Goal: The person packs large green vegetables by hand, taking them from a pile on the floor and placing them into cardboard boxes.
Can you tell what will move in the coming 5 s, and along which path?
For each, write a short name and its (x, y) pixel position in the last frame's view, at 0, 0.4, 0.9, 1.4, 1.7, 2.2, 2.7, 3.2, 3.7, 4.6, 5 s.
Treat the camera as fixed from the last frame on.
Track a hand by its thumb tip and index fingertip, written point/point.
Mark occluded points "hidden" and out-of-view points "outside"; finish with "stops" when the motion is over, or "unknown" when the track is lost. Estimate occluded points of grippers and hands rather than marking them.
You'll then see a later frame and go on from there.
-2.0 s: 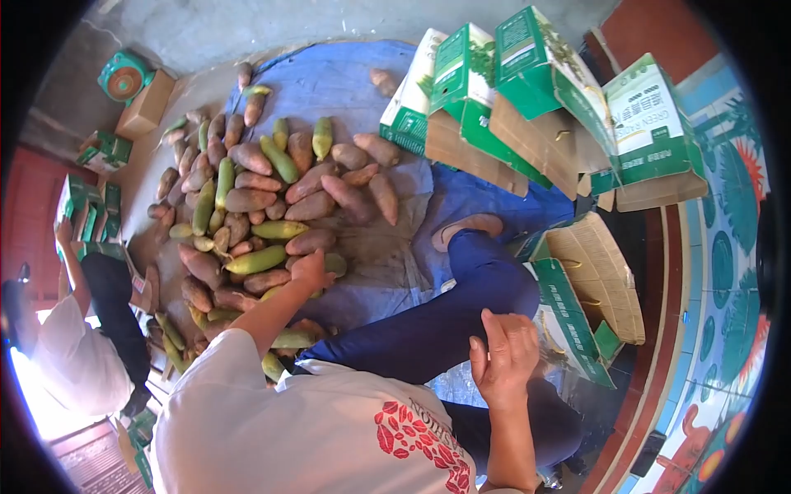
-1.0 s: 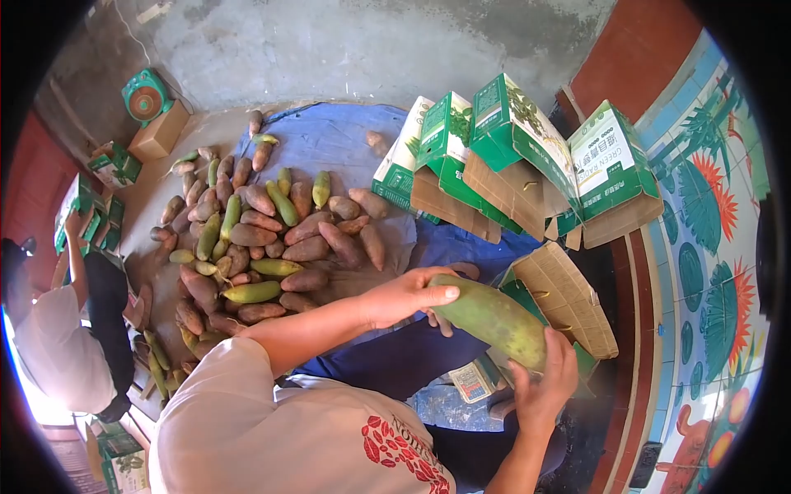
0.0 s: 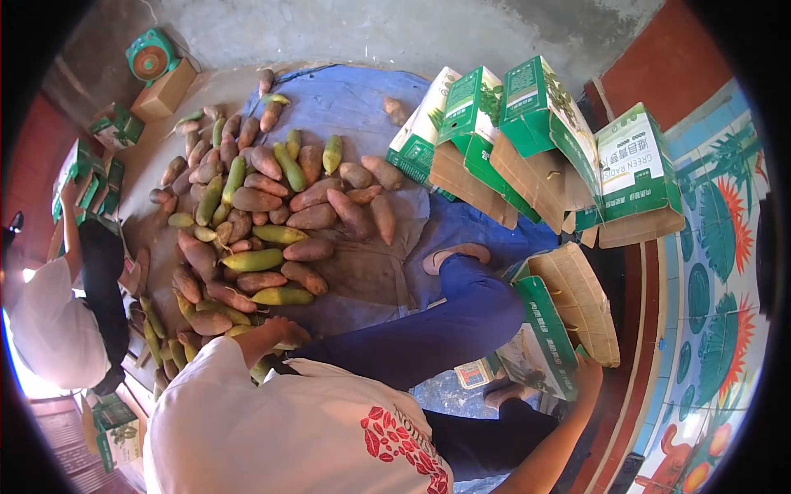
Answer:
long green radish: (260, 336) (248, 333) (272, 294) (325, 261) (320, 263) (321, 261) (323, 259) stops
left hand: (295, 342)/(296, 326) (286, 350)/(295, 329) (299, 313)/(295, 292) (314, 272)/(296, 250) (308, 265)/(292, 253) (312, 259)/(295, 251) (323, 261)/(303, 246) (326, 267)/(310, 247) (325, 267)/(310, 247) (324, 269)/(310, 248) (328, 271)/(316, 249)
right hand: (574, 358)/(579, 359) (588, 351)/(588, 355) (601, 350)/(599, 353) (597, 353)/(597, 355) (596, 353)/(597, 354) (595, 352)/(596, 353) (594, 353)/(596, 354) (594, 353)/(595, 353) (591, 353)/(592, 352) (565, 348)/(572, 347) (553, 354)/(563, 349)

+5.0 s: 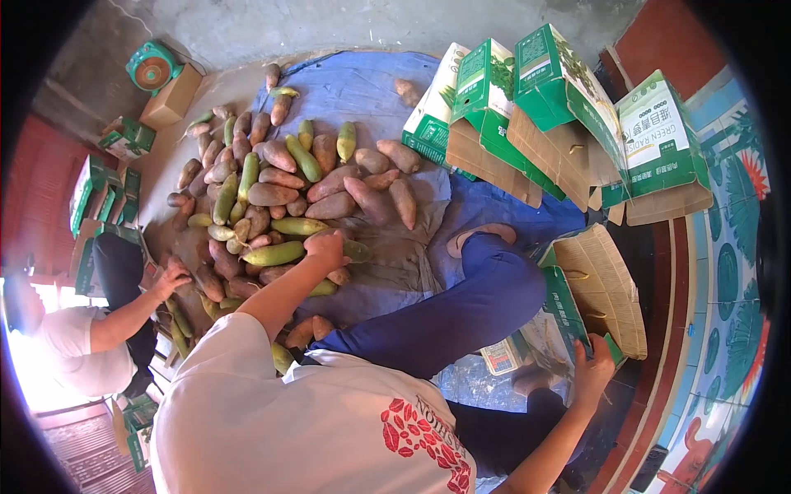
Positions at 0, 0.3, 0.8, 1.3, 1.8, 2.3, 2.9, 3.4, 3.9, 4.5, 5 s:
long green radish: (347, 251) (356, 255) (387, 216) (584, 282) (612, 318) (593, 322) (603, 342) hidden hidden hidden hidden
left hand: (348, 260)/(335, 239) (361, 269)/(349, 247) (369, 220)/(355, 207) (562, 261)/(549, 240) (595, 276)/(597, 252) (423, 225)/(421, 213) (332, 271)/(323, 262) (334, 273)/(327, 263) (335, 277)/(329, 267) (324, 300)/(318, 297) (308, 348)/(318, 328)
right hand: (580, 343)/(591, 337) (580, 344)/(588, 337) (578, 349)/(587, 344) (598, 353)/(642, 340) (607, 364)/(642, 353) (596, 353)/(616, 345) (602, 346)/(613, 335) (616, 337)/(620, 331) (624, 331)/(624, 334) (639, 361)/(640, 358) (638, 397)/(631, 395)

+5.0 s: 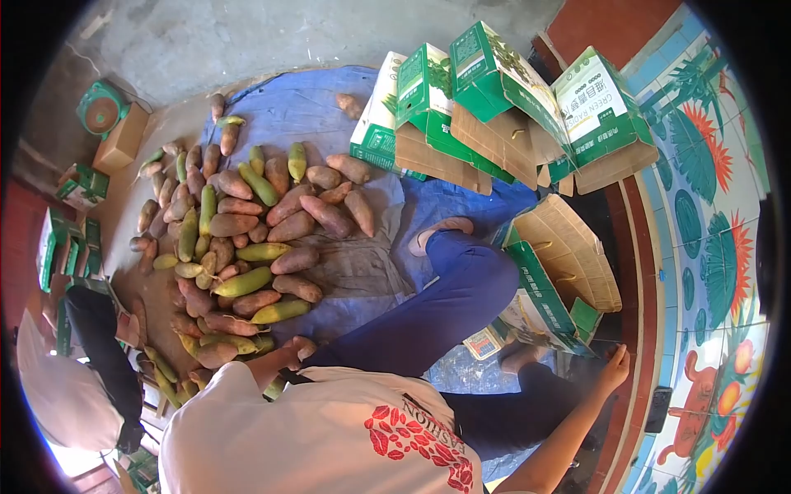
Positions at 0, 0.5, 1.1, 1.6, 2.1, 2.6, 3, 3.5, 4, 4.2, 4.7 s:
plump brown sweet potato: (304, 347) (313, 343) (316, 342) (315, 343) (316, 304) (305, 269) (304, 279) (307, 283) (309, 286) (319, 279) (454, 202)
left hand: (294, 370)/(299, 349) (306, 364)/(311, 339) (311, 355)/(322, 350) (317, 358)/(324, 349) (325, 312)/(311, 287) (310, 278)/(285, 253) (303, 282)/(276, 266) (309, 291)/(279, 267) (316, 291)/(286, 271) (324, 276)/(295, 266) (443, 203)/(407, 177)
right hand: (626, 345)/(618, 345) (623, 350)/(614, 350) (620, 346)/(613, 349) (620, 345)/(611, 347) (619, 341)/(612, 343) (619, 344)/(613, 344) (617, 340)/(612, 340) (613, 342)/(611, 341) (611, 342)/(608, 342) (611, 340)/(609, 340) (595, 330)/(595, 328)

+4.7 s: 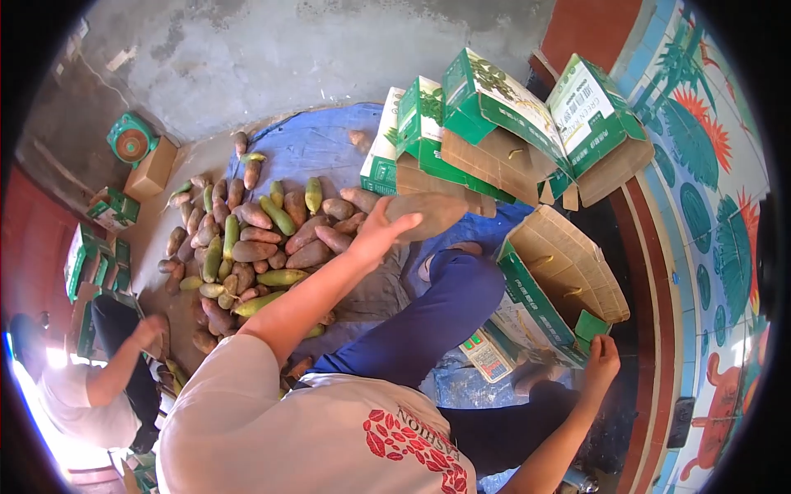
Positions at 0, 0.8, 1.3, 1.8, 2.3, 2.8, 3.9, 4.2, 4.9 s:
plump brown sweet potato: (425, 215) (563, 272) (563, 284) hidden hidden hidden hidden hidden hidden
tapered brown sweet potato: (311, 309) (311, 309) (311, 309) (311, 309) (311, 309) (311, 309) (309, 310) (310, 304) (337, 275)
left hand: (420, 218)/(395, 200) (551, 289)/(574, 255) (556, 298)/(566, 263) (559, 273)/(570, 243) (350, 199)/(317, 166) (305, 323)/(296, 311) (330, 325)/(335, 319) (322, 315)/(329, 305) (332, 277)/(328, 265)
right hand: (598, 339)/(599, 337) (570, 352)/(574, 349) (567, 346)/(573, 342) (563, 345)/(567, 343) (561, 342)/(565, 341) (561, 339)/(566, 339) (555, 330)/(565, 327) stops

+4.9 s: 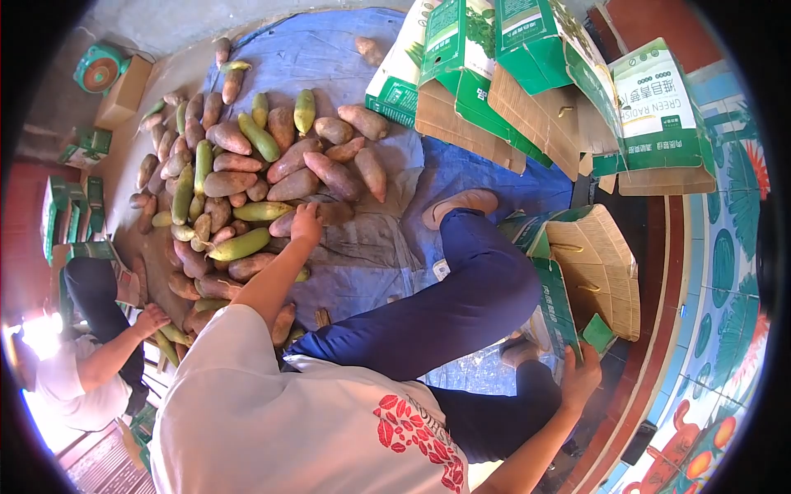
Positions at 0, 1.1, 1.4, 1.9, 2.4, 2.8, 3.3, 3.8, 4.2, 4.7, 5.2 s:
tapered brown sweet potato: (328, 214) (333, 217) (327, 238) (327, 255) (339, 266) (339, 267) (337, 268) (336, 267) (334, 265) (325, 264) (312, 257)
left hand: (320, 219)/(317, 203) (323, 225)/(325, 211) (324, 244)/(326, 229) (333, 267)/(328, 251) stops

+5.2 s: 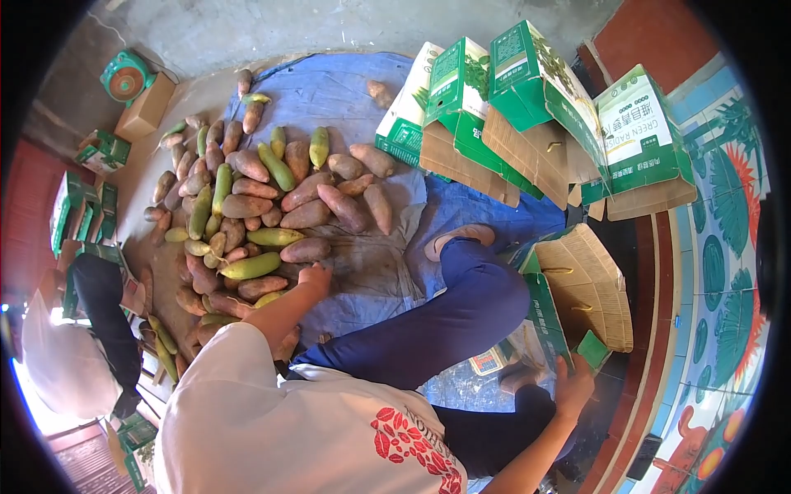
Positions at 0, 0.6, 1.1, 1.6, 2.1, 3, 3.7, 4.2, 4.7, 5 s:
tapered brown sweet potato: (326, 269) (326, 282) (323, 278) (320, 273) (317, 268) (292, 255) (293, 254) (270, 226) (261, 224) (271, 234)
left hand: (322, 289)/(325, 276) (324, 299)/(325, 286) (328, 307)/(326, 291) (329, 309)/(328, 296) (327, 269)/(312, 260) (284, 250)/(282, 259) (296, 253)/(289, 261) (258, 224)/(270, 232) (249, 224)/(263, 229) (263, 233)/(276, 243)
right hand: (562, 360)/(573, 356) (562, 359)/(572, 355) (561, 362)/(571, 358) (561, 364)/(570, 362) (579, 363)/(585, 357) (617, 360)/(605, 346) (612, 347)/(594, 333) (619, 353)/(604, 334) (624, 354)/(612, 330) (622, 352)/(609, 329)

